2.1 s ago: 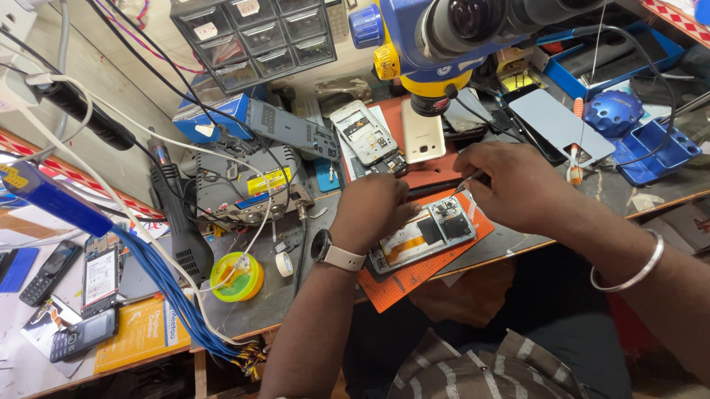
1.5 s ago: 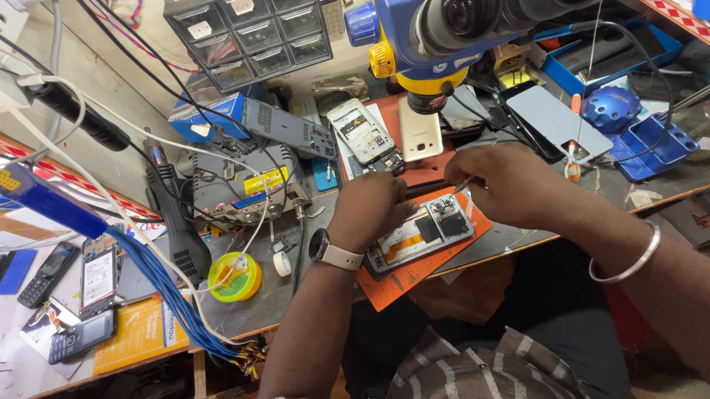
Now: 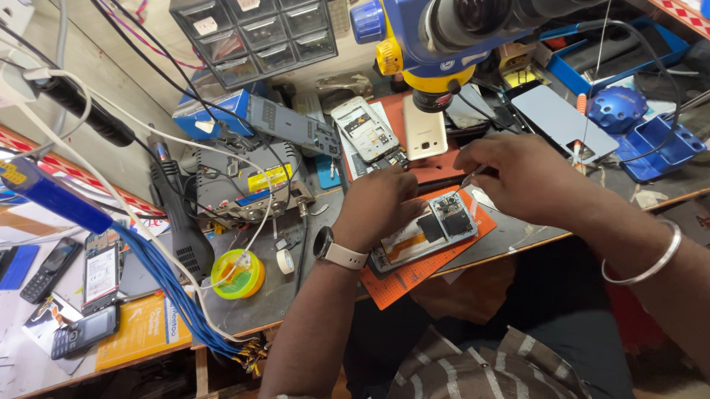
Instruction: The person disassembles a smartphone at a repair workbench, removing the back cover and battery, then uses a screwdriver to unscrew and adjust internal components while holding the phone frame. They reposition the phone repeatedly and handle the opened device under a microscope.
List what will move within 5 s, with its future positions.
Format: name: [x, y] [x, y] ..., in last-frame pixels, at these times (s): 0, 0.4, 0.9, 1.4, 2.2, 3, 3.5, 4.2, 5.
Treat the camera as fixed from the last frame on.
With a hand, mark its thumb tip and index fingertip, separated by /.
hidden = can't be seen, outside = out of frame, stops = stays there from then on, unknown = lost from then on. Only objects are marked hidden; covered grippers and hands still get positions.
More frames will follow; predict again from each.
silver precision screwdriver: [473, 176] [479, 175] [499, 158] [492, 170] [480, 177] [475, 175] [487, 181] [482, 179] [469, 181]
left hand: [424, 210]/[408, 201] [437, 219]/[424, 204] [436, 217]/[425, 202] [437, 219]/[425, 203] [439, 203]/[432, 200] [428, 193]/[426, 190] [413, 176]/[404, 185] [414, 185]/[401, 191] [422, 191]/[404, 195]
right hand: [472, 179]/[465, 166] [479, 180]/[470, 167] [502, 159]/[503, 146] [490, 176]/[489, 164] [476, 181]/[477, 169] [480, 177]/[480, 171] [489, 180]/[486, 170] [488, 182]/[481, 171] [465, 188]/[452, 173]

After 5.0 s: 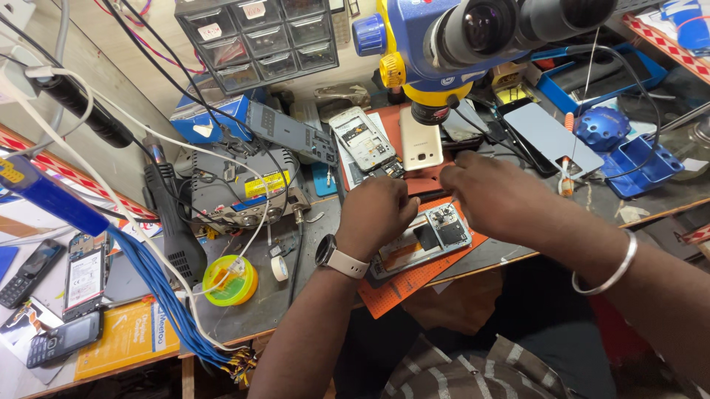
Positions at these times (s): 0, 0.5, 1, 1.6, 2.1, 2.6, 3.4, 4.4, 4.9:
opened light-blue smartphone frame: [419, 241] [419, 241] [419, 241] [419, 241] [419, 241] [419, 241] [417, 249] [376, 225] [377, 225]
silver precision screwdriver: [464, 194] [456, 195] [460, 194] [535, 216] [541, 271] [541, 291] [548, 296] [473, 253] [470, 250]
left hand: [417, 202]/[399, 206] [424, 207]/[407, 208] [431, 213]/[425, 205] [412, 199]/[400, 197] unknown
right hand: [460, 201]/[448, 186] [461, 201]/[460, 188] [460, 196]/[461, 187] [531, 222]/[539, 210] [544, 272]/[551, 266] [544, 288]/[547, 282] [553, 303]/[549, 285] [472, 256]/[476, 248] [469, 255]/[473, 245]

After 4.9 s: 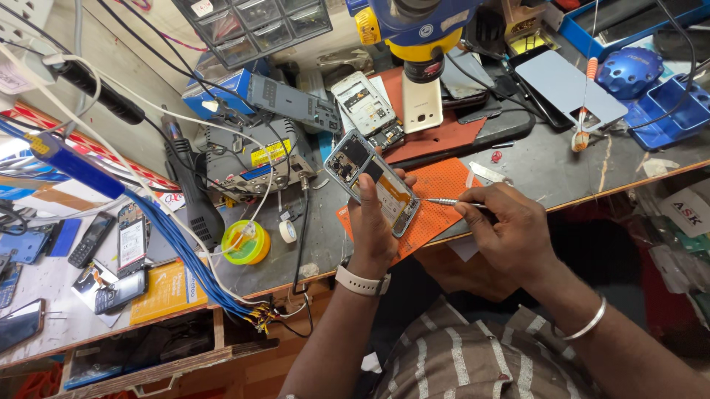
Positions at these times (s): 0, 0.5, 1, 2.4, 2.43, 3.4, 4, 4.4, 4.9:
silver precision screwdriver: [459, 203] [453, 196] [457, 194] [467, 199] [467, 199] [462, 197] [458, 180] [466, 206] [463, 207]
left hand: [363, 181]/[380, 154] [360, 179]/[379, 155] [364, 178]/[379, 152] [355, 179]/[386, 157] [355, 178]/[387, 157] [358, 179]/[390, 162] [357, 179]/[391, 155] [352, 177]/[395, 165] [355, 178]/[397, 167]
right hand: [457, 207]/[463, 198] [451, 203]/[448, 174] [451, 204]/[451, 180] [465, 203]/[466, 195] [464, 204]/[465, 196] [456, 208]/[454, 185] [461, 185]/[459, 176] [464, 206]/[467, 199] [459, 210]/[463, 203]

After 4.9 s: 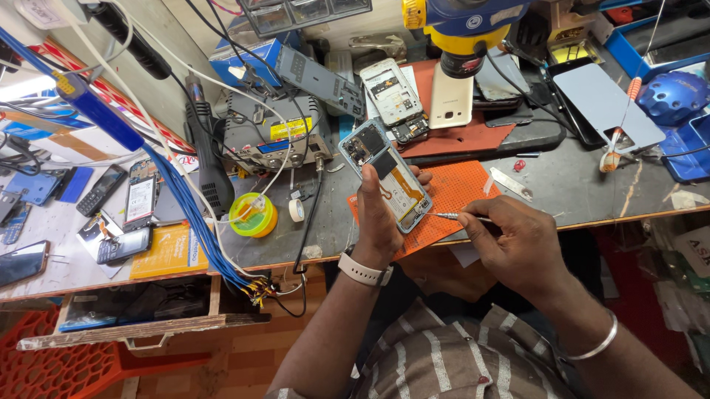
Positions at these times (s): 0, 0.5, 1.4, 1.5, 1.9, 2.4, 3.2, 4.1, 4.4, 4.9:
left hand: [362, 172]/[407, 167] [364, 171]/[398, 152] [363, 169]/[400, 163] [364, 168]/[402, 164] [364, 170]/[401, 161] [370, 172]/[401, 157] [370, 170]/[405, 164] [364, 172]/[400, 147] stops
right hand: [461, 219]/[467, 212] [454, 224]/[458, 211] [459, 227]/[463, 219] [459, 227]/[464, 219] [456, 229]/[462, 221] [447, 229]/[445, 200] [463, 224]/[459, 216] [460, 228]/[464, 220] stops

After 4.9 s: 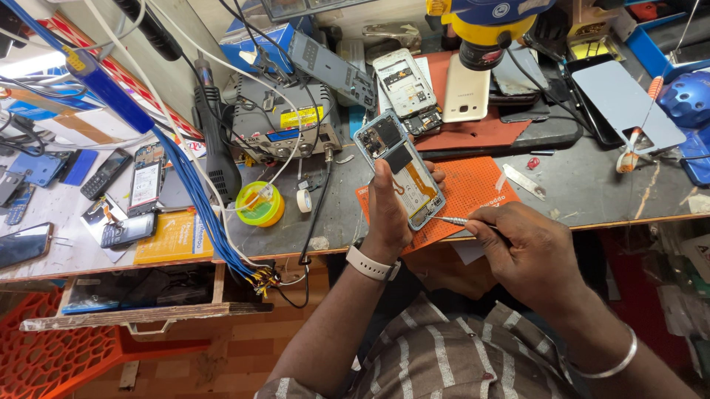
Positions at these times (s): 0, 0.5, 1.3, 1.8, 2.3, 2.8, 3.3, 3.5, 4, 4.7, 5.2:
silver precision screwdriver: [470, 223] [480, 189] [463, 233] [458, 233] [454, 235] [459, 232] [485, 199] [490, 194] [493, 201] [464, 230] [455, 232]
left hand: [375, 166]/[411, 143] [374, 165]/[418, 145] [373, 165]/[411, 143] [375, 168]/[417, 154] [374, 167]/[418, 158] [373, 167]/[412, 146] [371, 166]/[413, 145] [371, 166]/[414, 143] [370, 164]/[413, 143] [370, 169]/[411, 143] [369, 168]/[416, 150]
right hand: [471, 225]/[474, 217] [477, 188]/[482, 184] [462, 235]/[466, 226] [446, 238]/[452, 218] [446, 244]/[448, 213] [464, 237]/[463, 227] [484, 200]/[487, 191] [490, 199]/[493, 191] [486, 206]/[493, 199] [458, 234]/[464, 225] [443, 241]/[447, 206]

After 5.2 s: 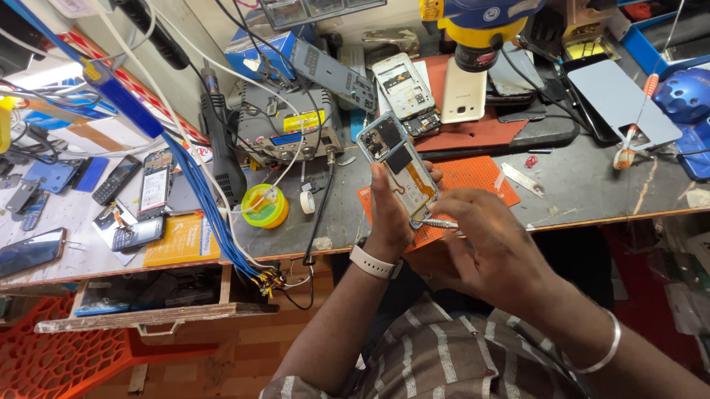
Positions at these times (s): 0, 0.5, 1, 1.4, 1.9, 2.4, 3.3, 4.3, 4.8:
opened light-blue smartphone frame: [399, 171] [398, 170] [398, 169] [400, 169] [400, 170] [406, 172] [417, 234] [476, 272] [479, 283]
silver precision screwdriver: [450, 225] [456, 227] [452, 224] [489, 191] [523, 187] [549, 174] [545, 182] stops
left hand: [368, 167]/[415, 150] [368, 170]/[408, 147] [369, 169]/[409, 148] [360, 168]/[411, 146] [359, 167]/[414, 151] [360, 168]/[418, 149] [407, 222]/[447, 228] [454, 300]/[469, 251] [452, 307]/[478, 252]
right hand: [440, 236]/[443, 202] [447, 232]/[440, 205] [452, 229]/[451, 217] [491, 196]/[487, 186] [519, 192]/[517, 184] [551, 174]/[558, 168] [488, 268]/[489, 251] [508, 281]/[531, 265] [522, 296]/[541, 287]

